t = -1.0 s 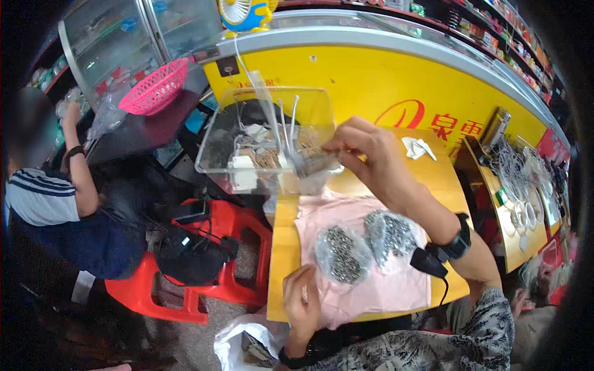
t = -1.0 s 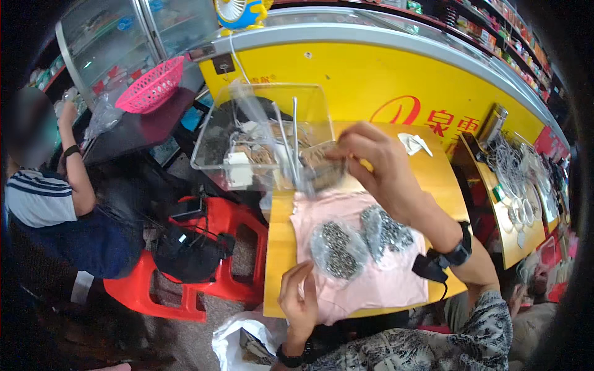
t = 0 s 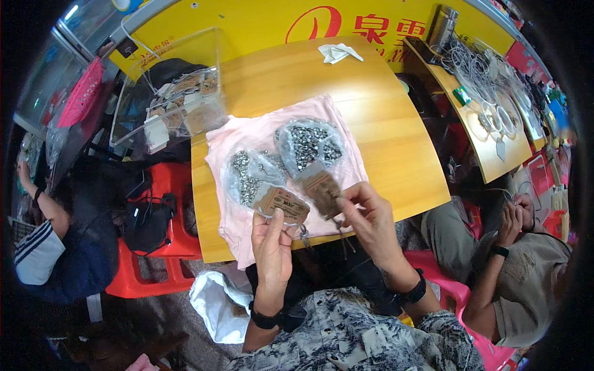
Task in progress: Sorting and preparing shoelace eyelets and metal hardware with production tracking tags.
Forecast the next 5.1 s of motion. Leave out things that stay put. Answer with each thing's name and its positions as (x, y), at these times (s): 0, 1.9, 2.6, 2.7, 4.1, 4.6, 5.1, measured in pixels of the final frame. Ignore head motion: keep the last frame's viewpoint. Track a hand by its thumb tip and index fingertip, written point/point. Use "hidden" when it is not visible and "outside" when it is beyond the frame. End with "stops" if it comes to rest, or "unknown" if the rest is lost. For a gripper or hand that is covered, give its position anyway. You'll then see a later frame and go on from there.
brown and white printed tag with grey cord: (281, 205) (294, 229) (296, 231) (296, 231) (290, 242) (277, 239) (276, 238)
brown and white printed tag with grey cord: (322, 191) (373, 168) stops
left hand: (277, 213)/(273, 196) (289, 232)/(284, 225) (290, 235)/(285, 229) (291, 235)/(285, 229) (299, 242)/(298, 234) (285, 238)/(279, 229) (282, 238)/(278, 231)
right hand: (342, 201)/(344, 201) (317, 226)/(318, 230) (317, 230)/(318, 232) (317, 230)/(317, 232) (310, 242)/(313, 241) (302, 231)/(306, 236) (300, 232)/(301, 238)

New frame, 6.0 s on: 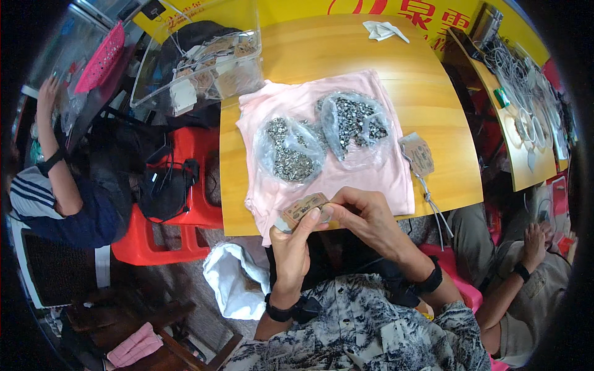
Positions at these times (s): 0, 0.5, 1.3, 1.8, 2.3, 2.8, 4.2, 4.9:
right hand: (331, 208)/(335, 212) (310, 163)/(303, 148) (303, 152)/(302, 150) (306, 155)/(305, 151) (349, 187)/(347, 178) (342, 188)/(346, 183) (332, 200)/(332, 202) (332, 202)/(329, 208)

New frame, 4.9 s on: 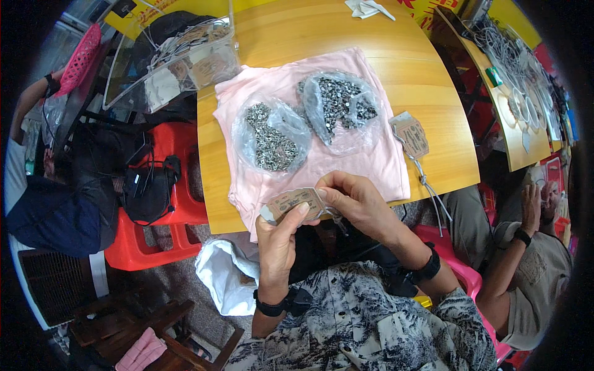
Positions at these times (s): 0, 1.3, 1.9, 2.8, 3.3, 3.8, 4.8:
brown and white printed tag with grey cord: (293, 205) (291, 204) (288, 204) (289, 208) (289, 210) (302, 215) (310, 219)
right hand: (321, 191)/(318, 197) (322, 199)/(317, 196) (320, 198)/(315, 198) (280, 146)/(284, 143) (272, 145)/(274, 141) (286, 141)/(286, 139) (326, 170)/(329, 166)

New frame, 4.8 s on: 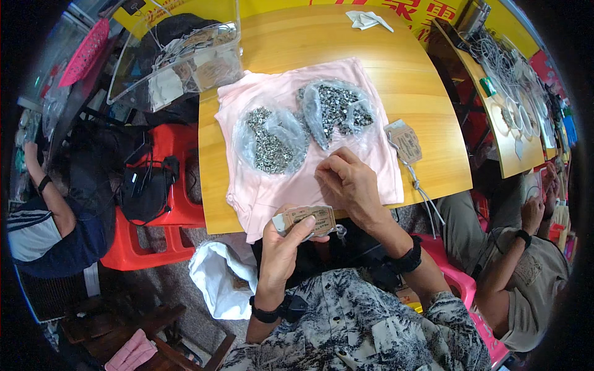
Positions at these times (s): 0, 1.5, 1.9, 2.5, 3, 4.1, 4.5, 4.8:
right hand: (322, 175)/(325, 171) (317, 194)/(322, 187) (320, 189)/(326, 182) (317, 184)/(325, 181) (311, 188)/(313, 193) (310, 197)/(313, 206) stops

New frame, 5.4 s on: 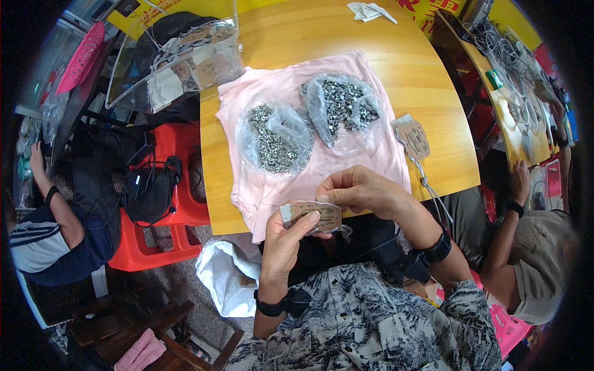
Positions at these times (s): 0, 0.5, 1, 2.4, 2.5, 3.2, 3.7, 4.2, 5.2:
left hand: (314, 212)/(318, 206) (318, 213)/(321, 207) (317, 213)/(320, 207) (310, 205)/(309, 198) (309, 204)/(308, 198) (303, 204)/(307, 196) (304, 206)/(305, 195) (306, 213)/(309, 203) (314, 216)/(315, 206)
right hand: (321, 196)/(322, 203) (323, 197)/(321, 204) (324, 194)/(322, 202) (319, 192)/(319, 197) (318, 191)/(318, 196) (280, 153)/(281, 148) (281, 146)/(281, 141) (276, 152)/(281, 148) (328, 173)/(329, 168)

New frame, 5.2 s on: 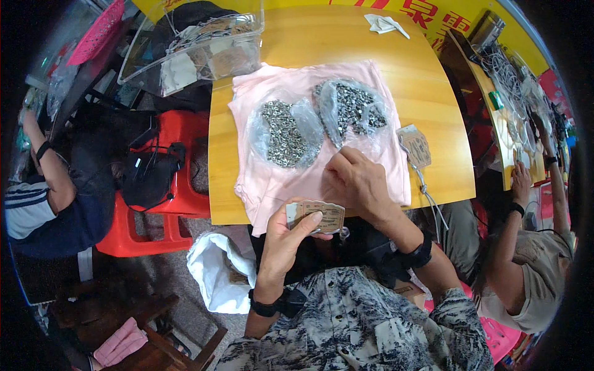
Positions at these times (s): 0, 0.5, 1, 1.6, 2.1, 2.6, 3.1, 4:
brown and white printed tag with grey cord: (316, 216) (320, 220) (323, 219) (329, 213) stops
right hand: (333, 174)/(334, 169) (333, 174)/(335, 169) (332, 172)/(333, 165) (320, 189)/(320, 199) (320, 191)/(320, 200) (320, 193)/(319, 203) (325, 198)/(320, 199) (324, 200)/(317, 200)

